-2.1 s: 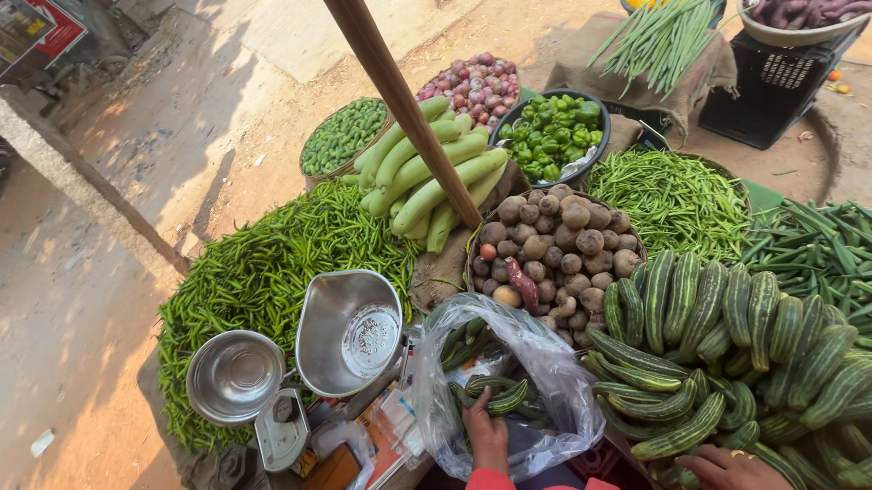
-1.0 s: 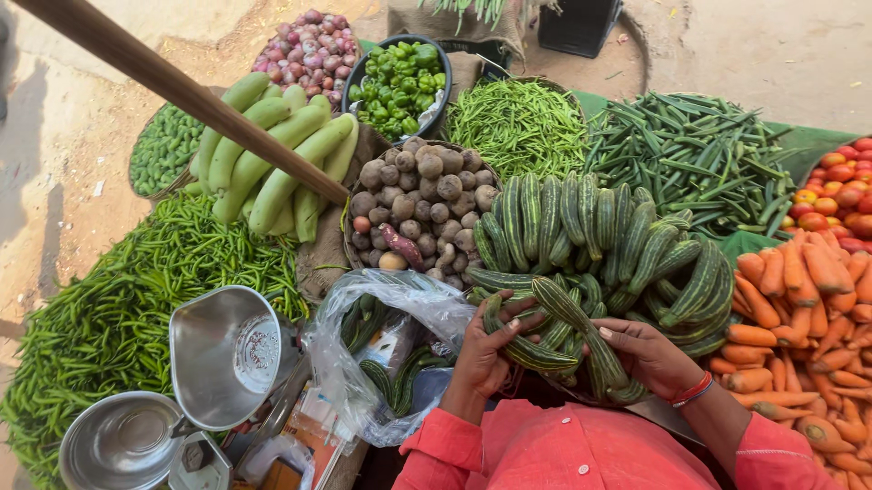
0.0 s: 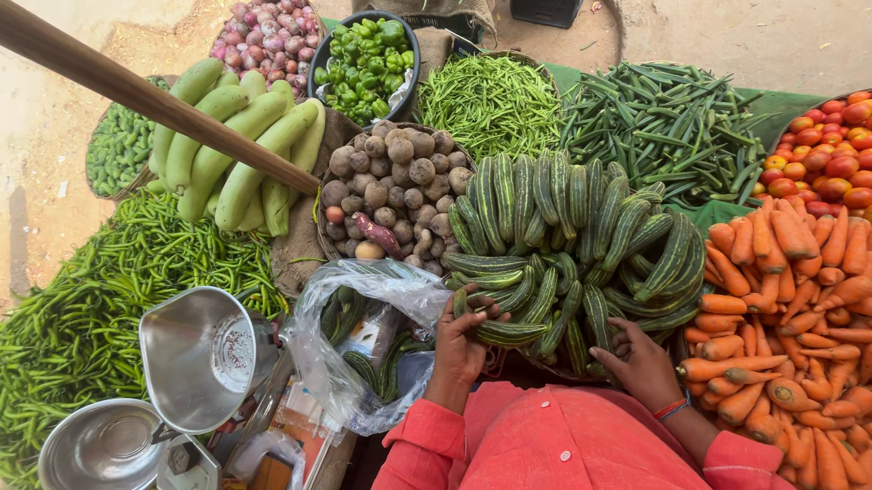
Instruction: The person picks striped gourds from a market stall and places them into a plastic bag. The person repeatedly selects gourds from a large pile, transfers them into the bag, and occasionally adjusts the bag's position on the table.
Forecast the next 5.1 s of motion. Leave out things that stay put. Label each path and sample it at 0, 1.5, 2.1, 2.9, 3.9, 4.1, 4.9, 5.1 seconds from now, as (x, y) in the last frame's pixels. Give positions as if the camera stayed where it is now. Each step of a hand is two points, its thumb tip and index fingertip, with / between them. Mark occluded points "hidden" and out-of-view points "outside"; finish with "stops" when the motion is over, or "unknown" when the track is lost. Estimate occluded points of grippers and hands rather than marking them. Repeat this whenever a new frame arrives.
striped green gourd: (499, 332) (538, 302) (544, 303) (529, 297) stops
long striped green gourd: (597, 320) (601, 331) (598, 332) (589, 326) (574, 350) stops
left hand: (482, 315)/(473, 286) (516, 317)/(507, 314) (534, 336)/(525, 322) (519, 337)/(512, 329) (507, 337)/(506, 318) (447, 333)/(449, 324) (388, 379)/(355, 380) (380, 375)/(356, 380)
right hand: (591, 350)/(611, 316) (609, 348)/(603, 321) (607, 352)/(603, 320) (580, 354)/(606, 307) (577, 330)/(584, 294) (575, 333)/(574, 304) (574, 334)/(568, 321) (561, 334)/(556, 320)

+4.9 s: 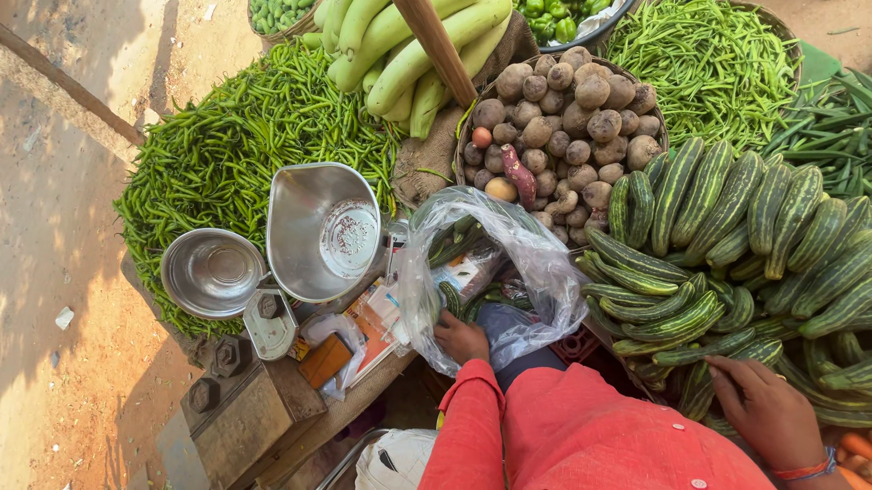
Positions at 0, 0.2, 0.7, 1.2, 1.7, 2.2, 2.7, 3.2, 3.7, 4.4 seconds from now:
curved striped green gourd: (451, 301) (452, 301) (561, 296) (671, 308) (668, 322) (677, 317) (685, 331) stops
slender striped green gourd: (632, 256) (632, 256) (632, 256) (632, 256) (632, 256) (632, 256) (647, 251) (637, 239) stops
left hand: (469, 318)/(440, 305) (463, 310)/(439, 305) (552, 311)/(562, 298) (659, 344)/(654, 322) (594, 313)/(589, 298) (656, 358)/(658, 322) (625, 244)/(643, 232) (578, 260)/(580, 252) (468, 244)/(457, 213) (484, 241)/(455, 209)
right hand: (712, 375)/(711, 358) (699, 368)/(698, 351) (647, 344)/(640, 322) (653, 367)/(653, 330) (658, 373)/(660, 341) (663, 362)/(660, 326) (689, 361)/(681, 337) (702, 375)/(697, 353) (683, 366)/(677, 342) (664, 364)/(660, 342)

